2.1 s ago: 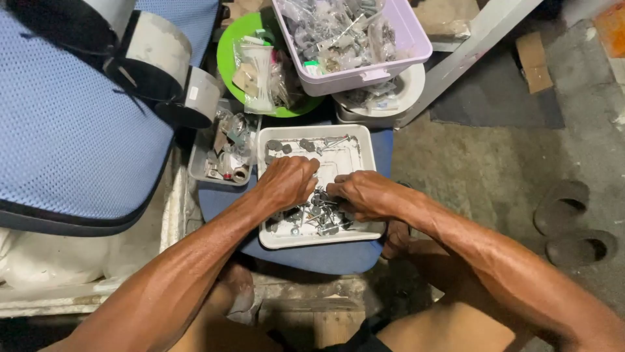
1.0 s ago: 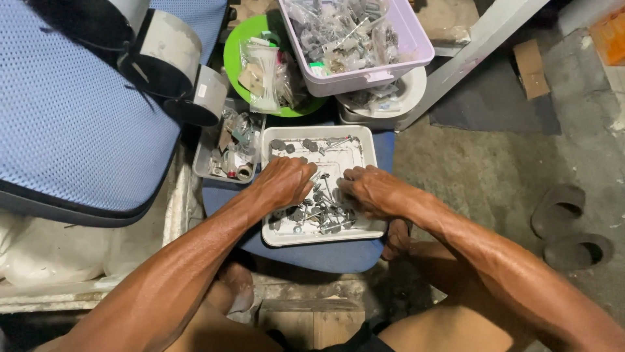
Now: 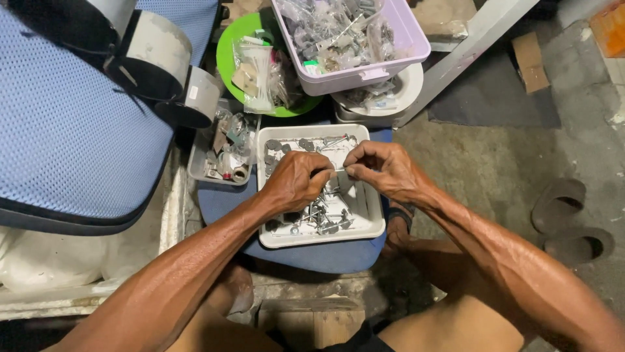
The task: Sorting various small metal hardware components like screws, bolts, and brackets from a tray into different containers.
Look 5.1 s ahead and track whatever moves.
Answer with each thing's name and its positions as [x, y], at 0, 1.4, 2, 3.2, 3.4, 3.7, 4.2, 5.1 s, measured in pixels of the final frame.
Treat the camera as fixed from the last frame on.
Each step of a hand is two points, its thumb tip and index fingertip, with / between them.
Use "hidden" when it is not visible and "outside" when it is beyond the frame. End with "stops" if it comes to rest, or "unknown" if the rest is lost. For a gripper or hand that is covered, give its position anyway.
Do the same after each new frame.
silver screw: hidden hidden [325, 168] [328, 152] [325, 153] [334, 153] [347, 144] hidden
left hand: [330, 172]/[332, 178] [307, 177]/[307, 182] [316, 174]/[316, 170] [320, 159]/[321, 148] [324, 160]/[322, 153] [328, 152]/[324, 154] [305, 146]/[297, 144] [311, 168]/[318, 156]
right hand: [348, 170]/[343, 164] [336, 196]/[335, 189] [334, 167]/[332, 167] [339, 150]/[337, 149] [333, 155]/[334, 159] [333, 158]/[332, 145] [348, 149]/[344, 141] [332, 164]/[335, 155]

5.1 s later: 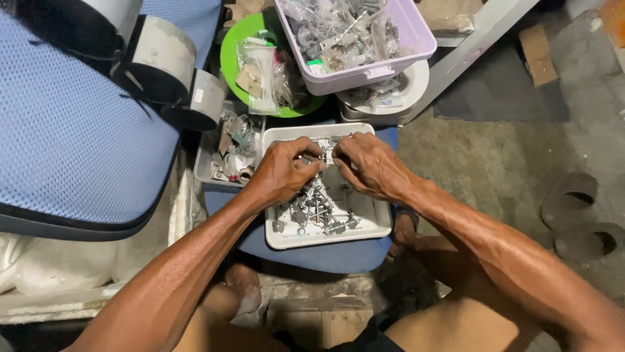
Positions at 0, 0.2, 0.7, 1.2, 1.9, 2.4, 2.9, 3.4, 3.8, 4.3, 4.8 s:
silver screw: [311, 160] [312, 156] [314, 152] [318, 163] [297, 161] hidden hidden hidden hidden hidden hidden
silver screw: hidden hidden hidden hidden hidden hidden [341, 182] [342, 179] [341, 160] [335, 165] [339, 166]
left hand: [316, 169]/[323, 157] [325, 164]/[325, 154] [325, 160]/[323, 148] [330, 163]/[331, 162] [310, 170]/[310, 164] [319, 183]/[321, 181] [341, 180]/[341, 182] [342, 178]/[345, 182] [335, 159]/[335, 157] stops
right hand: [337, 164]/[340, 155] [341, 158]/[341, 159] [342, 153]/[346, 154] [334, 167]/[328, 153] [359, 215]/[348, 198] [361, 212]/[349, 201] [350, 172]/[355, 171] [350, 163]/[356, 164] [349, 158]/[343, 153] [341, 164]/[339, 161] [347, 165]/[343, 161]

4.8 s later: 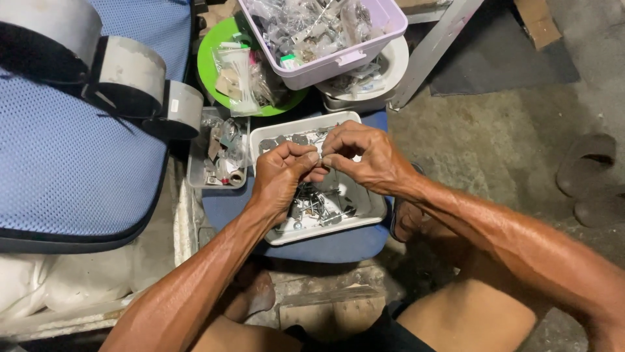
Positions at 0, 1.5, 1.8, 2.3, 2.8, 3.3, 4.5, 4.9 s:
silver screw: hidden hidden hidden [325, 148] [331, 164] [322, 157] hidden hidden
left hand: [315, 154]/[314, 151] [294, 152]/[292, 142] [301, 173]/[307, 174] [311, 168]/[318, 172] [318, 172]/[325, 177] [322, 176]/[321, 156] [307, 200]/[308, 196] [300, 200]/[299, 198]
right hand: [327, 156]/[322, 153] [344, 140]/[339, 123] [338, 200]/[338, 190] [328, 159]/[328, 145] [335, 160]/[331, 158] [329, 157]/[325, 157] [362, 193]/[362, 190] [343, 207]/[334, 203]

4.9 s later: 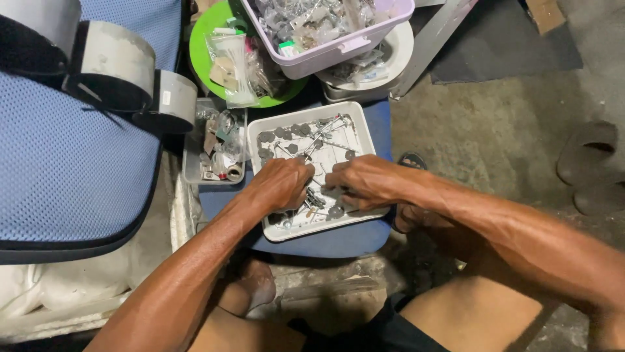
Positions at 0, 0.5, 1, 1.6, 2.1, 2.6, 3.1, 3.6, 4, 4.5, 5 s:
silver screw: hidden hidden [329, 163] [323, 149] hidden hidden hidden hidden hidden hidden hidden
left hand: [299, 193]/[298, 190] [304, 184]/[299, 192] [308, 173]/[309, 186] [323, 156]/[319, 151] [299, 168]/[297, 169] [301, 168]/[302, 168] [304, 159]/[307, 148] [306, 157]/[307, 158] [298, 159]/[300, 164] [305, 163]/[305, 162] [293, 181]/[294, 177]
right hand: [344, 200]/[335, 196] [333, 193]/[335, 186] [337, 163]/[331, 156] [328, 150]/[329, 148] [327, 177]/[329, 168] [329, 167]/[332, 164] [328, 148]/[331, 142] [315, 163]/[310, 146] [339, 167]/[333, 159] [338, 162]/[337, 154] [341, 177]/[339, 174]

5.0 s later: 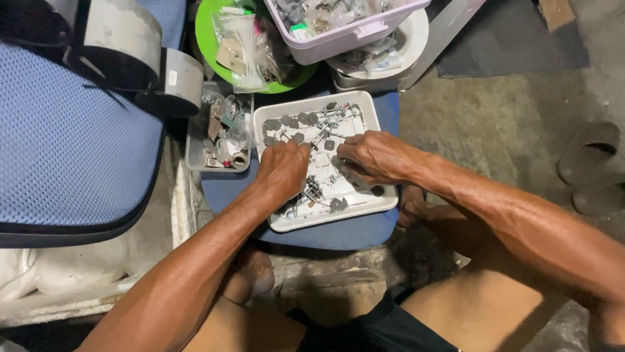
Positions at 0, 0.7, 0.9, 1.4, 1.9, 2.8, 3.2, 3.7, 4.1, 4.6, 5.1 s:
silver screw: hidden hidden hidden [329, 158] [347, 130] [325, 139] [325, 149] hidden hidden hidden hidden
left hand: [298, 170]/[299, 167] [294, 184]/[283, 186] [295, 191]/[282, 191] [310, 171]/[312, 168] [321, 157]/[323, 158] [319, 145]/[323, 138] [327, 159]/[317, 154] [328, 162]/[320, 164] [309, 158]/[302, 156] [322, 157]/[323, 157] [286, 132]/[289, 135]
right hand: [349, 168]/[347, 165] [331, 196]/[318, 187] [336, 198]/[315, 185] [337, 162]/[332, 157] [347, 131]/[342, 126] [329, 134]/[332, 133] [338, 146]/[333, 142] [354, 136]/[356, 128] [342, 149]/[342, 137] [329, 154]/[321, 147] [349, 151]/[341, 143]

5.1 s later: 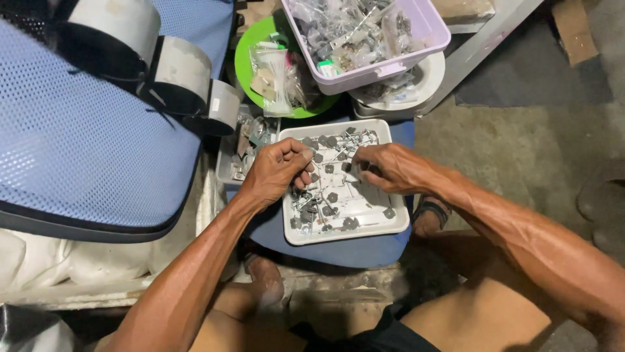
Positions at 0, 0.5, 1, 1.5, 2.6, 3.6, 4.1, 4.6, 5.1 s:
silver screw: hidden hidden hidden hidden hidden [367, 164] [353, 172] [357, 171] hidden
left hand: [310, 155]/[312, 157] [303, 177]/[313, 176] [320, 194]/[323, 199] [330, 189]/[331, 194] [328, 222]/[329, 211] [347, 165]/[346, 162] [347, 183]/[348, 169] [353, 172]/[353, 174] [306, 167]/[304, 165]
right hand: [365, 174]/[358, 167] [338, 215]/[326, 207] [345, 181]/[342, 180] [352, 187]/[352, 177] [358, 166]/[359, 156] [373, 164]/[374, 164] [364, 171]/[366, 176] [358, 175]/[353, 166] [378, 176]/[379, 165]

